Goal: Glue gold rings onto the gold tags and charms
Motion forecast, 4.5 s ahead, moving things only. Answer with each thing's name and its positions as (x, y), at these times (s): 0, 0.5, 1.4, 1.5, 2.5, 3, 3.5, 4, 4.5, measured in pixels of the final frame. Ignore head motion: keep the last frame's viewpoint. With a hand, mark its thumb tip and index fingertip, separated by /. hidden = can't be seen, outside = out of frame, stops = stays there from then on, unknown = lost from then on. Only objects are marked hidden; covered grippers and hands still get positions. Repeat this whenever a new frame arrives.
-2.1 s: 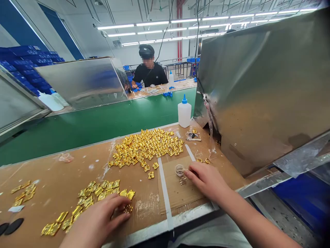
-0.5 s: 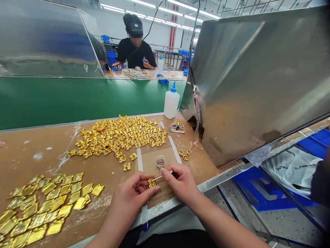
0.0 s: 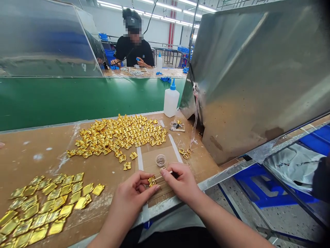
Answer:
square gold tag: (152, 181) (152, 181) (149, 178) (149, 179) (159, 181) (163, 180) (166, 210) (166, 202) (163, 186)
thin glue applicator stick: (161, 176) (162, 179) (165, 159) stops
gold ring: hidden hidden (184, 155) (182, 153) (176, 159) (170, 170) (174, 204) (171, 203) (163, 189)
left hand: (158, 185)/(152, 181) (158, 185)/(153, 181) (156, 183)/(151, 174) (156, 182)/(151, 174) (166, 188)/(161, 176) (169, 188)/(166, 176) (171, 219)/(174, 198) (171, 213)/(173, 196) (166, 195)/(164, 181)
right hand: (161, 170)/(167, 182) (162, 173)/(169, 183) (183, 148)/(186, 150) (183, 150)/(185, 152) (183, 160)/(183, 169) (176, 171)/(178, 179) (177, 208)/(178, 204) (178, 203)/(176, 199) (165, 196)/(167, 196)

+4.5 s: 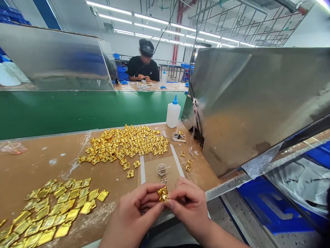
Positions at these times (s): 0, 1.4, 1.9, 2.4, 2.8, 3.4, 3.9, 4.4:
square gold tag: (163, 194) hidden hidden (129, 192) (128, 187) stops
thin glue applicator stick: (166, 168) (166, 168) (166, 168) (166, 168) (166, 168) (161, 164) (168, 175) (165, 181)
square gold tag: hidden hidden hidden hidden hidden (129, 184) (156, 189) (157, 190)

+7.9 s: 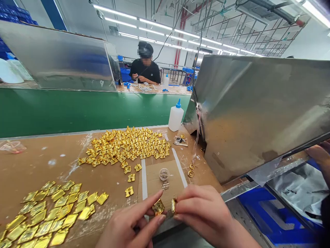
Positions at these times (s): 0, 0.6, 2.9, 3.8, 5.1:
gold ring: (174, 205) (162, 209) (167, 215) hidden (179, 199)
left hand: (161, 217)/(166, 195) (159, 220)/(174, 216) (160, 227)/(170, 220) (164, 230)/(171, 232) (165, 216)/(169, 204)
right hand: (176, 217)/(170, 212) (170, 226)/(169, 220) (175, 218)/(171, 224) (178, 219)/(173, 231) (178, 202)/(182, 199)

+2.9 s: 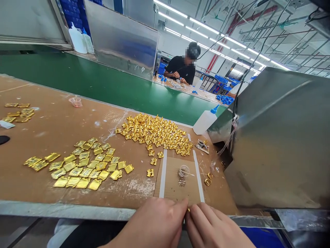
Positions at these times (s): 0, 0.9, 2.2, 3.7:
square gold tag: hidden hidden (183, 201) (190, 196)
gold ring: (188, 210) hidden (199, 200) (192, 196)
left hand: (178, 218)/(187, 217) (179, 222)/(186, 228) (188, 210)/(189, 201) (196, 203)/(197, 206)
right hand: (198, 217)/(190, 220) (195, 219)/(190, 228) (198, 204)/(202, 203) (194, 202)/(189, 201)

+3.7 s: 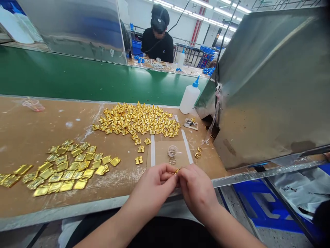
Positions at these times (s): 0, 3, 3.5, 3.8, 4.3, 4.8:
square gold tag: (176, 172) hidden hidden (171, 203) (170, 184) (165, 185)
gold ring: (178, 171) hidden (177, 216) (175, 213) (171, 188) (167, 188)
right hand: (181, 176)/(176, 176) (182, 246)/(160, 210) outside/(162, 197) outside/(162, 189) (175, 190)/(166, 179) (171, 184)/(164, 178)

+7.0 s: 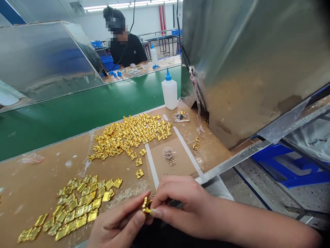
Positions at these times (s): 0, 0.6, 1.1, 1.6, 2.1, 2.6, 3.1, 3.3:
thin glue applicator stick: (172, 152) (172, 152) (172, 152) (173, 153) (170, 153) (168, 150) (168, 165) (168, 165)
square gold tag: (145, 205) (114, 182) hidden hidden hidden hidden hidden hidden
gold ring: (150, 207) (129, 172) hidden hidden hidden hidden hidden hidden
square gold tag: hidden hidden hidden (117, 183) (117, 183) (138, 176) (160, 169) (162, 171)
left hand: (145, 211)/(146, 195) (129, 177)/(129, 172) (141, 173)/(136, 148) (139, 145)/(136, 129) (121, 184)/(118, 185) (156, 168)/(157, 167) (163, 173)/(159, 165) (164, 174)/(158, 165)
right hand: (152, 217)/(153, 221) (174, 165)/(172, 165) (177, 149)/(175, 146) (177, 151)/(178, 153) (169, 152)/(177, 159) (170, 145)/(180, 150) (170, 158)/(182, 168) (168, 162)/(179, 170)

